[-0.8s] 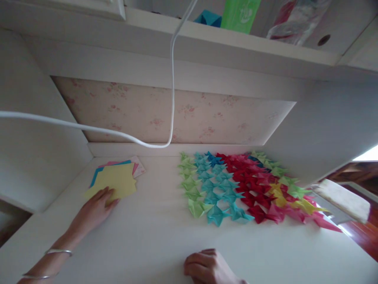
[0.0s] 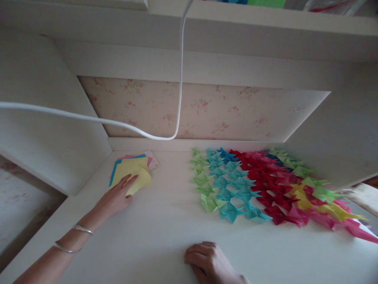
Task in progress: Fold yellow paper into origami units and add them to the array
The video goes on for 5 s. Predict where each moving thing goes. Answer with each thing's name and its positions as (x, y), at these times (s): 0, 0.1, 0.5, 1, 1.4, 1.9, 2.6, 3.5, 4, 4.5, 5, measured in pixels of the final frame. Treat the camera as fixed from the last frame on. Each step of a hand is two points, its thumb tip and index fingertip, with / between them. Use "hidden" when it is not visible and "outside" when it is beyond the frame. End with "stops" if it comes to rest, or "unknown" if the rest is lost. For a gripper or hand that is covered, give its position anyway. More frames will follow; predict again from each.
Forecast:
yellow origami paper sheet: (137, 178) (139, 180) (136, 173) (161, 184) (195, 211) (198, 208) (192, 215) (186, 223) (184, 220) (178, 217) (188, 206)
flat yellow paper sheet: hidden hidden hidden (148, 181) (175, 228) (173, 218) (134, 181) (137, 181) stops
left hand: (129, 192)/(137, 176) (128, 191)/(135, 176) (128, 182)/(129, 173) (151, 189)/(147, 178) (173, 205)/(174, 194) (167, 208)/(168, 214) (135, 192)/(121, 187) (174, 231)/(175, 219) (169, 220)/(170, 213) (164, 217)/(169, 214) (173, 221)/(175, 212)
right hand: (193, 263)/(185, 267) (193, 263)/(185, 267) (193, 259)/(185, 265) (194, 218)/(190, 216) (206, 209)/(206, 201) (203, 208)/(202, 200) (200, 216)/(198, 209) (210, 218)/(204, 212) (202, 224)/(199, 217) (202, 215)/(198, 218) (206, 211)/(202, 213)

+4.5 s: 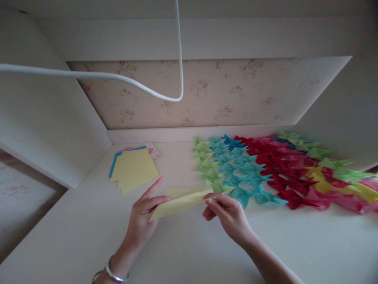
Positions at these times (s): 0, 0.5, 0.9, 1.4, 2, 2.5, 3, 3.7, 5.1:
yellow origami paper sheet: (181, 203) (191, 191) (193, 198) (192, 207) (190, 218) (191, 223) (191, 227) (187, 217) (191, 210)
left hand: (165, 203)/(171, 199) (174, 205)/(177, 197) (181, 212)/(176, 189) (183, 212)/(185, 200) (185, 214)/(190, 201) (188, 218)/(193, 204) (187, 220)/(194, 205) (182, 209)/(185, 195) (180, 210)/(186, 199)
right hand: (207, 198)/(203, 202) (211, 193)/(207, 198) (209, 196)/(212, 194) (205, 200)/(210, 191) (203, 201)/(201, 201) (202, 200)/(197, 199) (203, 200)/(200, 205) (203, 199)/(202, 196) (210, 193)/(206, 193)

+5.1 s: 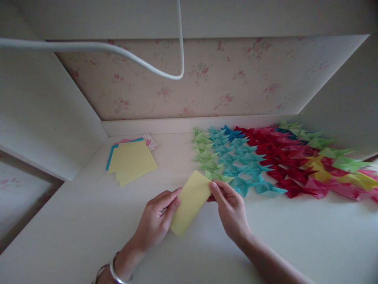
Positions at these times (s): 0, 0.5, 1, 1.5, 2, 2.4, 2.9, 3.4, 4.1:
left hand: (180, 201)/(185, 190) (179, 201)/(186, 191) (178, 200)/(185, 191) (179, 201)/(185, 191) (178, 199)/(182, 189) (176, 197)/(179, 187) (175, 197)/(179, 187) (175, 196)/(178, 188) (175, 194)/(176, 189)
right hand: (210, 184)/(205, 184) (207, 186)/(203, 180) (202, 189)/(192, 191) (196, 197)/(185, 204) (194, 200)/(185, 208) (192, 200)/(187, 211) (185, 210)/(184, 220) (182, 219)/(181, 225) (184, 214)/(182, 221)

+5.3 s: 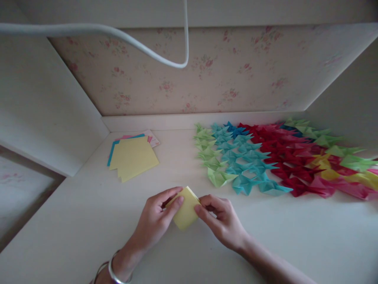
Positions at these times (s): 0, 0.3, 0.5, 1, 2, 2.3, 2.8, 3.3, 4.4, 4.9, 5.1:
yellow origami paper sheet: (184, 208) (183, 217) (181, 213) (186, 210) (187, 210) (187, 209) (185, 204) (183, 216) (195, 224) (204, 216) (201, 217)
left hand: (182, 199)/(184, 190) (183, 198)/(186, 194) (179, 195)/(180, 195) (179, 194)/(179, 194) (178, 194)/(179, 194) (178, 193)/(178, 195) (173, 190)/(172, 192) (180, 197)/(180, 192) (181, 202)/(190, 201) (187, 207)/(195, 199) (186, 209)/(193, 198)
right hand: (196, 206)/(200, 218) (193, 213)/(198, 225) (193, 208)/(192, 213) (198, 197)/(194, 194) (197, 194)/(191, 200) (197, 196)/(193, 208) (192, 202)/(192, 217) (190, 211)/(201, 234) (196, 196)/(198, 210) (200, 190)/(199, 205) (198, 192)/(196, 206)

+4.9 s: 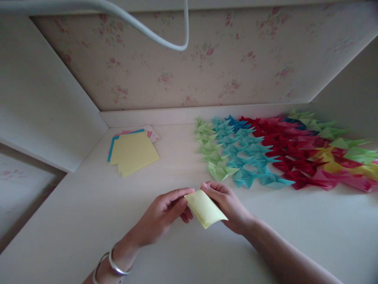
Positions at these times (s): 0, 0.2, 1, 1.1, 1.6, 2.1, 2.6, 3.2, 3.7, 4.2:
yellow origami paper sheet: (205, 208) (202, 210) (183, 184) (185, 185) (183, 183) (188, 176) stops
left hand: (188, 200)/(196, 192) (187, 202)/(194, 191) (182, 185)/(182, 199) (183, 187)/(184, 200) (187, 193)/(191, 202) (184, 196)/(182, 190) (185, 194)/(186, 189) (186, 195)/(186, 189) (187, 195)/(188, 193) (186, 192)/(170, 171)
right hand: (201, 183)/(200, 198) (199, 185)/(198, 199) (201, 212)/(189, 203) (199, 210)/(191, 204) (203, 191)/(201, 195) (203, 188)/(202, 193) (203, 188)/(208, 189) (201, 187)/(206, 187) stops

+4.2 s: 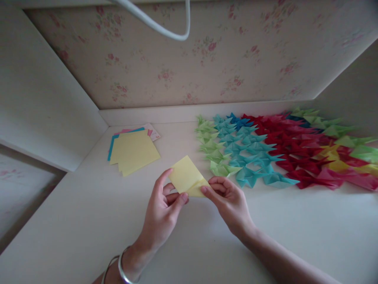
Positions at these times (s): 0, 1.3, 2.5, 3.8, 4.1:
yellow origami paper sheet: (188, 177) (186, 184) (178, 178) (189, 191) (190, 179)
left hand: (188, 193)/(172, 170) (192, 194)/(194, 200) (183, 185)/(184, 197) (181, 186)/(184, 178) (183, 187)/(186, 184)
right hand: (202, 187)/(208, 185) (194, 197)/(197, 185) (201, 189)/(201, 182) (197, 212)/(193, 206) (206, 193)/(200, 197)

